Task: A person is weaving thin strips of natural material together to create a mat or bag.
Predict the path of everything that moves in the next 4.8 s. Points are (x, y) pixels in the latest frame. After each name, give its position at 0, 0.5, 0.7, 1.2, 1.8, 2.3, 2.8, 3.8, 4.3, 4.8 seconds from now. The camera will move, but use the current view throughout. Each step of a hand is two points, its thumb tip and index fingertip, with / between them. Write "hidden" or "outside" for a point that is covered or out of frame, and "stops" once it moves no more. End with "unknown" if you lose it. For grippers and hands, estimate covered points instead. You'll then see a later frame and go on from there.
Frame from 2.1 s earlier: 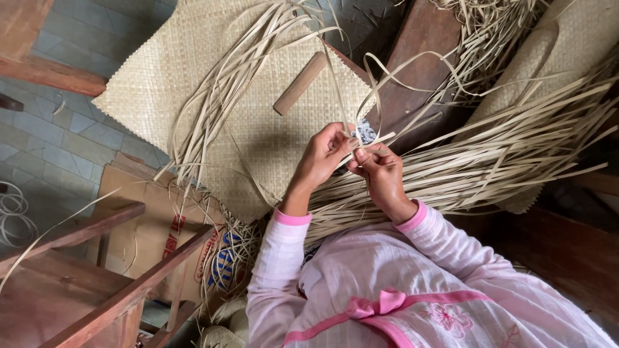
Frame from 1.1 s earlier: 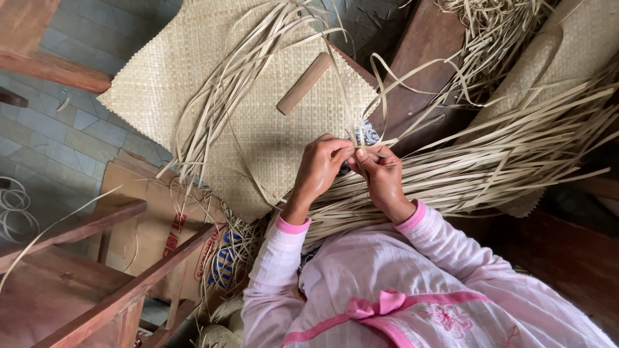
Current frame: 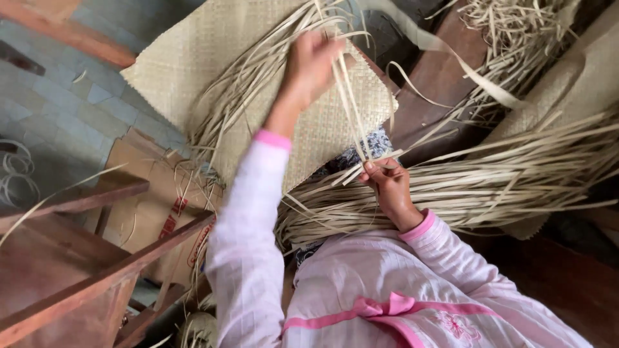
small interlaced bunch of straw strips: (368, 162) (362, 162) (374, 156) (373, 153) (373, 139) (411, 124) (380, 153) (364, 158) stops
left hand: (343, 46)/(340, 48) (366, 0)/(362, 18) (294, 59)/(293, 65) (287, 78)/(281, 79) (346, 154)/(354, 152) (207, 222)/(206, 222) (276, 191)/(275, 177) (358, 160)/(355, 161) stops
right hand: (370, 167)/(371, 166) (365, 162)/(367, 168) (375, 154)/(377, 159) (377, 151)/(376, 156) (381, 134)/(379, 138) (409, 125)/(410, 133) (378, 156)/(383, 161) (365, 156)/(367, 163) (361, 160)/(364, 174) (367, 156)/(365, 167)

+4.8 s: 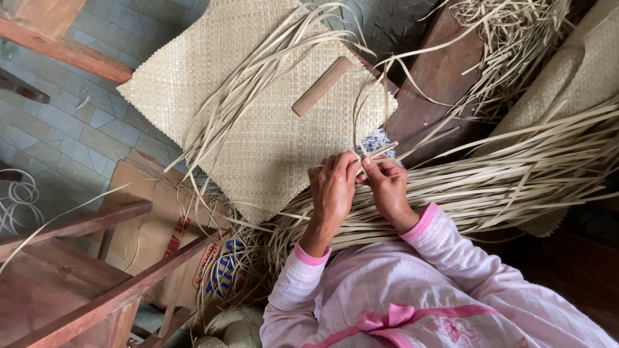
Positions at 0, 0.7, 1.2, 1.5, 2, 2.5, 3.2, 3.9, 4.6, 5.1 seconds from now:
small interlaced bunch of straw strips: (364, 159) (389, 141) (378, 153) (375, 153) (374, 154) (368, 153) (363, 171) (384, 157) (369, 168) (370, 165)
left hand: (360, 163)/(356, 162) (88, 305)/(83, 301) (248, 110)/(242, 115) (241, 103)/(240, 107) (230, 98)/(227, 101) (89, 158)/(26, 135) (344, 183)/(344, 178) (220, 251)/(224, 250) (345, 155)/(349, 154) (130, 77)/(128, 70)
right hand: (365, 156)/(364, 168) (397, 140)/(396, 153) (379, 149)/(378, 161) (376, 152)/(374, 161) (374, 152)/(373, 162) (373, 156)/(372, 164) (364, 165)/(365, 175) (384, 151)/(380, 162) (373, 169)/(370, 175) (374, 163)/(372, 171)

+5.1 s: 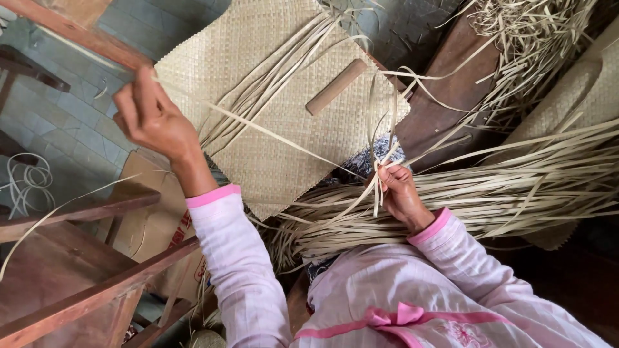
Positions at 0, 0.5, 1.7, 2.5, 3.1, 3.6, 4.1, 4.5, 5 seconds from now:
small interlaced bunch of straw strips: (379, 168) (385, 163) (408, 162) (402, 159) (408, 155) (482, 153) (425, 149) (388, 146) (370, 152)
small bundle of loose straw strips: (267, 79) (267, 79) (261, 89) (251, 83) stops
left hand: (152, 71)/(151, 64) (175, 89)/(122, 60) (244, 105)/(236, 107) (375, 190)/(378, 186) (203, 200)/(210, 190) (215, 99)/(219, 103) outside (398, 127)/(414, 121) (363, 150)/(370, 144)
right hand: (382, 167)/(381, 175) (387, 166)/(384, 172) (413, 161)/(407, 164) (407, 157)/(403, 159) (407, 158)/(403, 158) (487, 148)/(482, 158) (398, 157)/(400, 170) (376, 150)/(381, 166) (367, 154)/(367, 164)

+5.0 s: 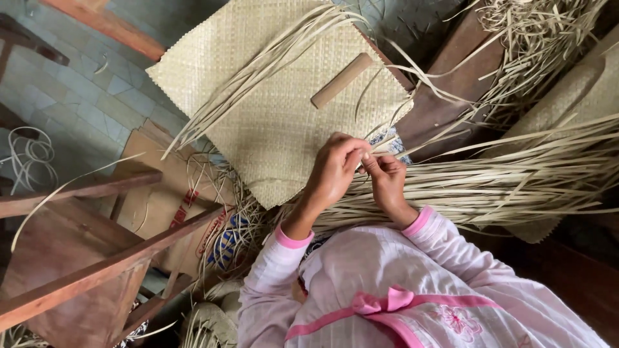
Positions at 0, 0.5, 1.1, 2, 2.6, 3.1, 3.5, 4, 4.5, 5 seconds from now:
small interlaced bunch of straw strips: (368, 153) (362, 157) (375, 154) (369, 158) (364, 157) (362, 159) (359, 161) (358, 161) (367, 155) (363, 159)
left hand: (361, 151)/(369, 145) (352, 167)/(349, 161) (370, 151)/(379, 146) (361, 161)/(367, 156) (361, 161)/(358, 150) (359, 160)/(356, 148) (353, 164)/(348, 145) (352, 158)/(352, 158) (357, 161)/(363, 158) (351, 150)/(356, 149)

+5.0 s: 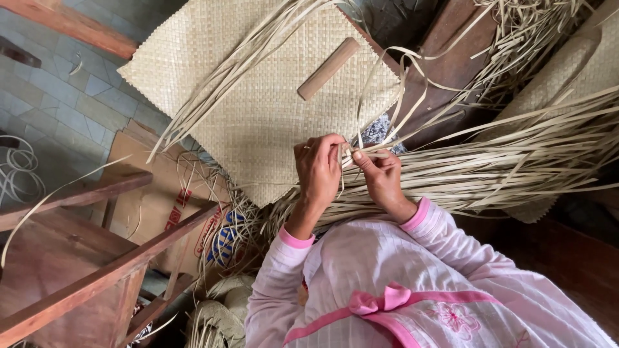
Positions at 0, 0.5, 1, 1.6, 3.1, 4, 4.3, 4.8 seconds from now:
left hand: (341, 143)/(346, 142) (357, 160)/(361, 157) (356, 169)/(365, 168) (348, 159)/(354, 159) (350, 157)/(349, 152) (350, 164)/(349, 152) (350, 170)/(346, 151) (353, 160)/(352, 148)

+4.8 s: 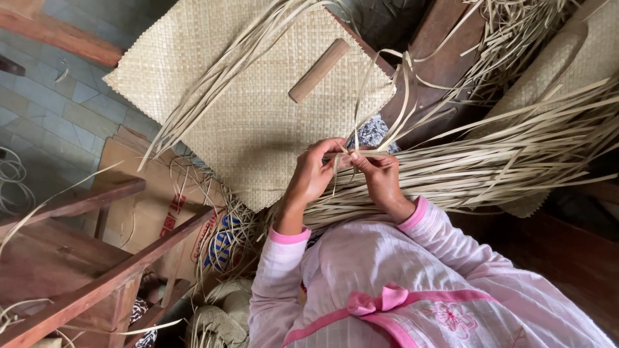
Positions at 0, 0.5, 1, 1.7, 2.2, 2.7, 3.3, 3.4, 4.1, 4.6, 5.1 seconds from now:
small interlaced bunch of straw strips: (352, 154) (350, 153) (356, 149) (344, 143) (348, 143) (348, 144) stops
left hand: (349, 159)/(347, 147) (352, 141)/(347, 144) (350, 153)/(347, 146) (340, 143)/(337, 140) (342, 142)/(343, 138) (342, 142)/(343, 140) (343, 144)/(343, 142) (344, 147)/(343, 142) (345, 148)/(344, 149) stops
right hand: (348, 153)/(349, 157) (352, 151)/(353, 159) (356, 147)/(356, 151) (342, 144)/(344, 146) (349, 143)/(352, 147) (350, 144)/(350, 142) (344, 151)/(348, 146) (346, 152)/(350, 145) (340, 163)/(348, 139) (344, 159)/(353, 154) (349, 150)/(350, 150)

